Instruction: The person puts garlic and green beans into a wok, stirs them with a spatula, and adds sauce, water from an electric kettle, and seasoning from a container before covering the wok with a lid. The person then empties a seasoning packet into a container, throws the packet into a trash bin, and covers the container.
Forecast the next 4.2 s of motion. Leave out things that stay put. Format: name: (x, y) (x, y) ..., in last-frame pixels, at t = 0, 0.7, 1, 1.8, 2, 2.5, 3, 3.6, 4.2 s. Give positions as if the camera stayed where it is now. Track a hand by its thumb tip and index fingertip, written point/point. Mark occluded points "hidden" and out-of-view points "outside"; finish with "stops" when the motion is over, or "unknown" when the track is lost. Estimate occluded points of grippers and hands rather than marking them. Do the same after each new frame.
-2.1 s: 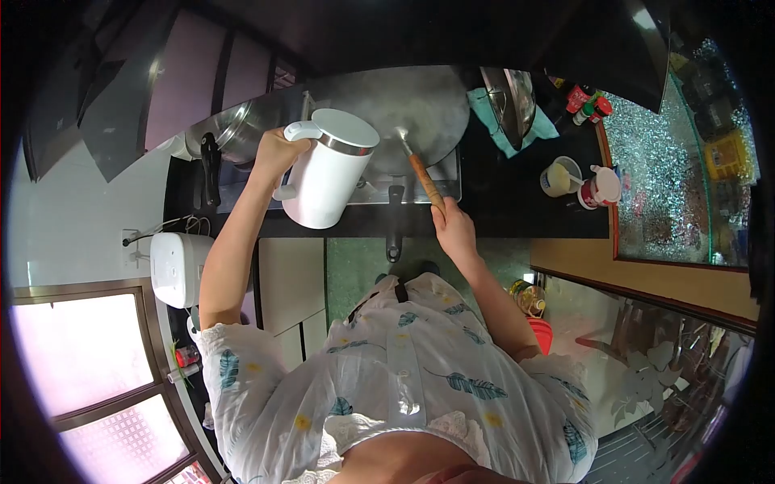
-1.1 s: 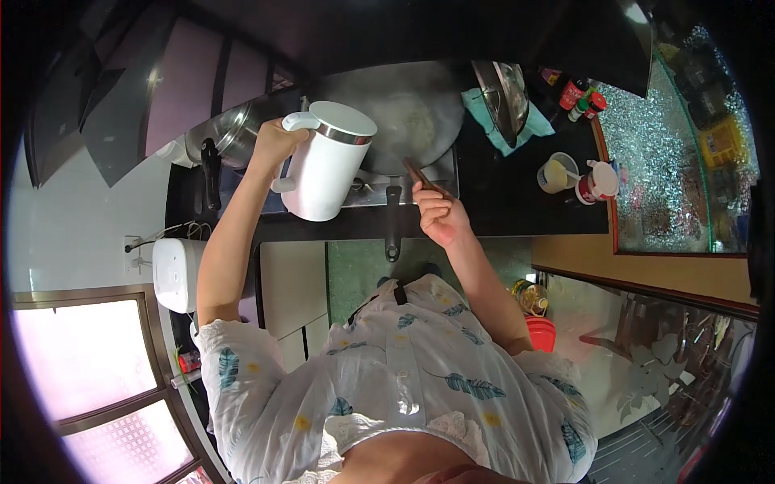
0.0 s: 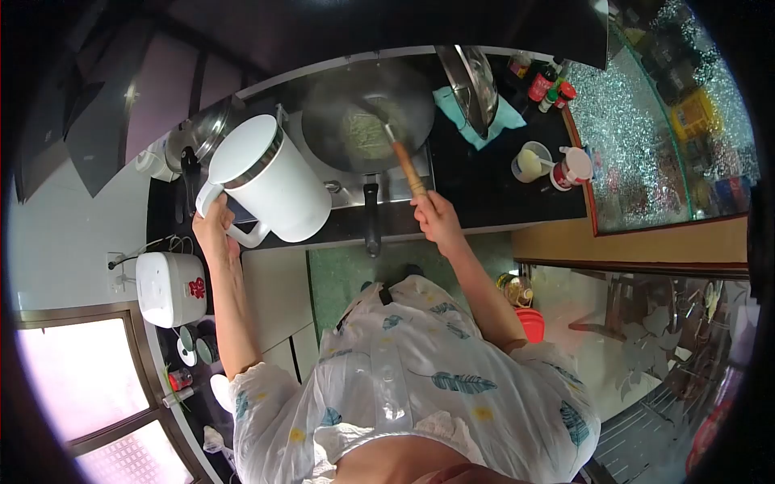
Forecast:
white electric kettle: (271, 179) (221, 281) (178, 382) (165, 364) (163, 360) (173, 358) stops
metal spatula with wooden handle: (401, 151) (344, 181) (220, 308) (226, 366) (223, 365) (224, 357) stops
left hand: (222, 196)/(220, 193) (197, 326)/(192, 318) (177, 410)/(171, 408) (162, 380)/(160, 379) (162, 375)/(160, 375) (176, 373)/(179, 376) (165, 369)/(161, 377) (428, 229)/(436, 218) (530, 185)/(522, 136)
right hand: (418, 200)/(416, 208) (399, 218)/(400, 232) (262, 306)/(268, 319) (226, 344)/(222, 341) (225, 341)/(217, 339) (239, 330)/(235, 327) (482, 266)/(484, 268) (547, 164)/(547, 164) (557, 155)/(558, 157)

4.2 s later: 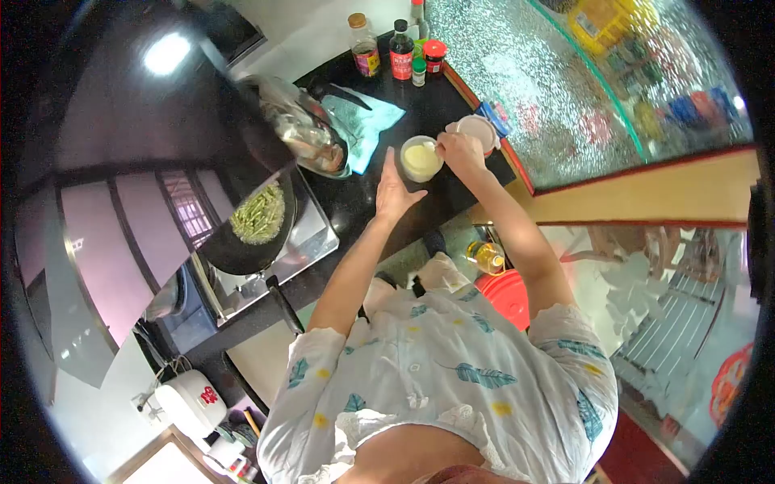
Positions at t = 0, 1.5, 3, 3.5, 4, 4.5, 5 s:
plastic tub of yellow seasoning: (420, 159) (356, 231) hidden (322, 269) (345, 231) (379, 210) (377, 212)
small white plastic spoon: (432, 149) (352, 231) (224, 181) (231, 191) (365, 223) stops
domed steel wok lid: (303, 127) (303, 127) (303, 127) (303, 127) (303, 127) (310, 132) (228, 223)
left hand: (424, 192)/(389, 148) (367, 245)/(317, 239) unknown
right hand: (440, 144)/(444, 144) (352, 223)/(354, 221) (217, 176)/(221, 176) (226, 187)/(229, 189) (321, 182)/(314, 178) (322, 92)/(326, 93) (223, 202)/(214, 180)

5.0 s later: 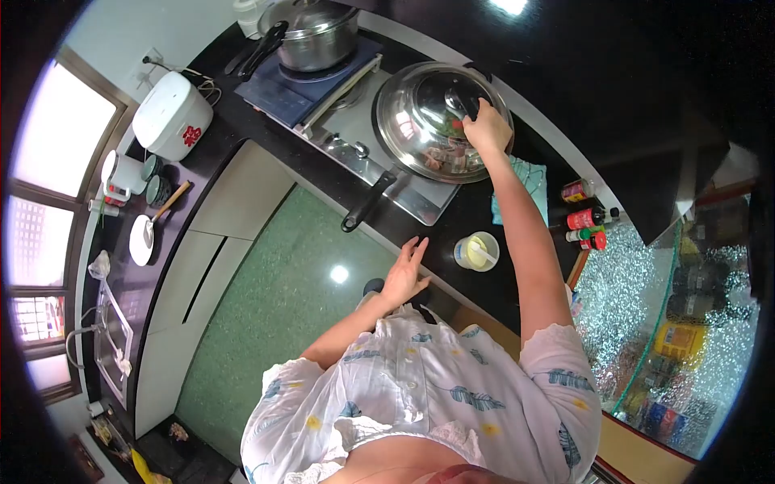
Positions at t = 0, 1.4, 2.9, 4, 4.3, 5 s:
plastic tub of yellow seasoning: (477, 252) (477, 252) (468, 253) (478, 255) (516, 256) (575, 260)
pale pink tub lid: hidden (558, 296) (481, 251) (492, 258) (528, 259) (584, 258)
left hand: (429, 278)/(426, 239) (373, 225)/(372, 199) (473, 266)/(488, 245) (477, 272)/(506, 243) (516, 270)/(548, 246) (568, 270)/(587, 254)
right hand: (468, 116)/(483, 103) (546, 306)/(578, 286) (488, 263)/(501, 241) (539, 269)/(551, 262) (550, 303)/(577, 296) (563, 299)/(589, 295)

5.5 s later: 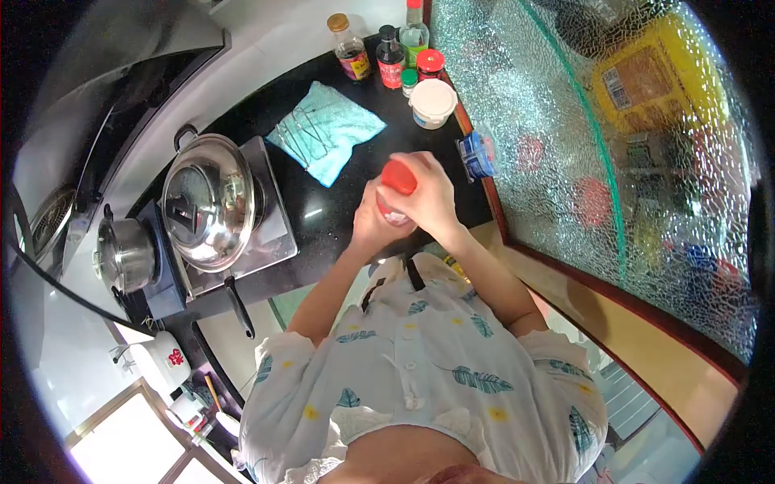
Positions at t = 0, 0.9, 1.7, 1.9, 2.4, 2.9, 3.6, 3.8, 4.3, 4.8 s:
clear jar with red label: (392, 206) (363, 247) (356, 216) (354, 218) (348, 237) stops
red jar lid: (398, 178) (369, 208) (397, 199) stops
blue and clear seasoning packet: (477, 156) (477, 156) (477, 156) (473, 157) (435, 164) (331, 226) (333, 218) (333, 216) (335, 217) (328, 199)
left hand: (416, 217)/(391, 178) (360, 283)/(368, 227) (363, 240)/(342, 200) (359, 243)/(330, 201) (335, 250)/(328, 235) (323, 250)/(317, 233) (312, 247)/(299, 230) (312, 245)/(300, 228) (313, 242)/(304, 227) (324, 243)/(314, 220)
right hand: (387, 188)/(399, 156) (384, 236)/(355, 196) (471, 128)/(471, 126) (472, 127)/(474, 122) (429, 154)/(434, 153) (322, 218)/(322, 211) (361, 207)/(359, 202) (362, 205)/(359, 201) (356, 229)/(354, 204) (346, 222)/(348, 206)

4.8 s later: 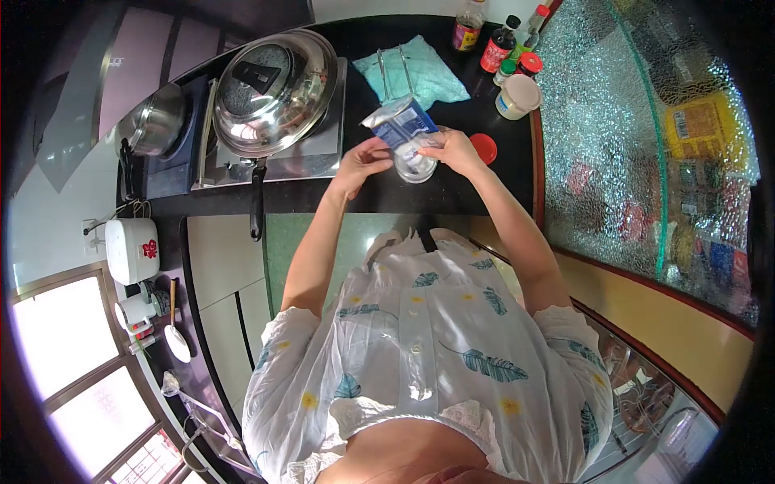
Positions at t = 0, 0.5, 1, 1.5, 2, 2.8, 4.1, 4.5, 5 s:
blue and clear seasoning packet: (403, 131) (404, 136) (404, 140) (402, 142) (403, 145) (399, 148) (303, 259) (242, 413) (262, 445)
left hand: (389, 164)/(387, 140) (406, 152)/(399, 144) (388, 154)/(381, 133) (385, 155)/(379, 140) (375, 157)/(371, 141) (369, 163)/(362, 149) (370, 273)/(368, 263) (314, 392)/(312, 389) (346, 449)/(347, 446)
right hand: (420, 153)/(422, 142) (420, 153)/(431, 145) (434, 152)/(438, 144) (441, 154)/(442, 149) (443, 150)/(445, 145) (442, 154)/(442, 148) (311, 205)/(308, 197) (224, 395)/(220, 392) (250, 449)/(249, 446)

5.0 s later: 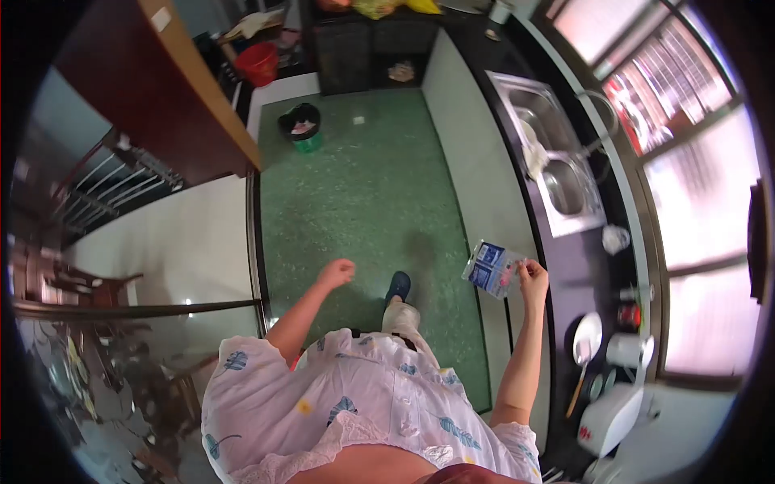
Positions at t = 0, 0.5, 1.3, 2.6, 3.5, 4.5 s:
blue and clear seasoning packet: (494, 269) (376, 131) (303, 108) hidden hidden hidden
left hand: (353, 270)/(353, 267) (301, 333)/(306, 335) (272, 212)/(271, 215) (394, 335)/(394, 335) (390, 470)/(397, 474) outside
right hand: (517, 263)/(516, 268) (396, 122)/(398, 125) (314, 102)/(315, 103) (279, 257)/(281, 261) outside outside

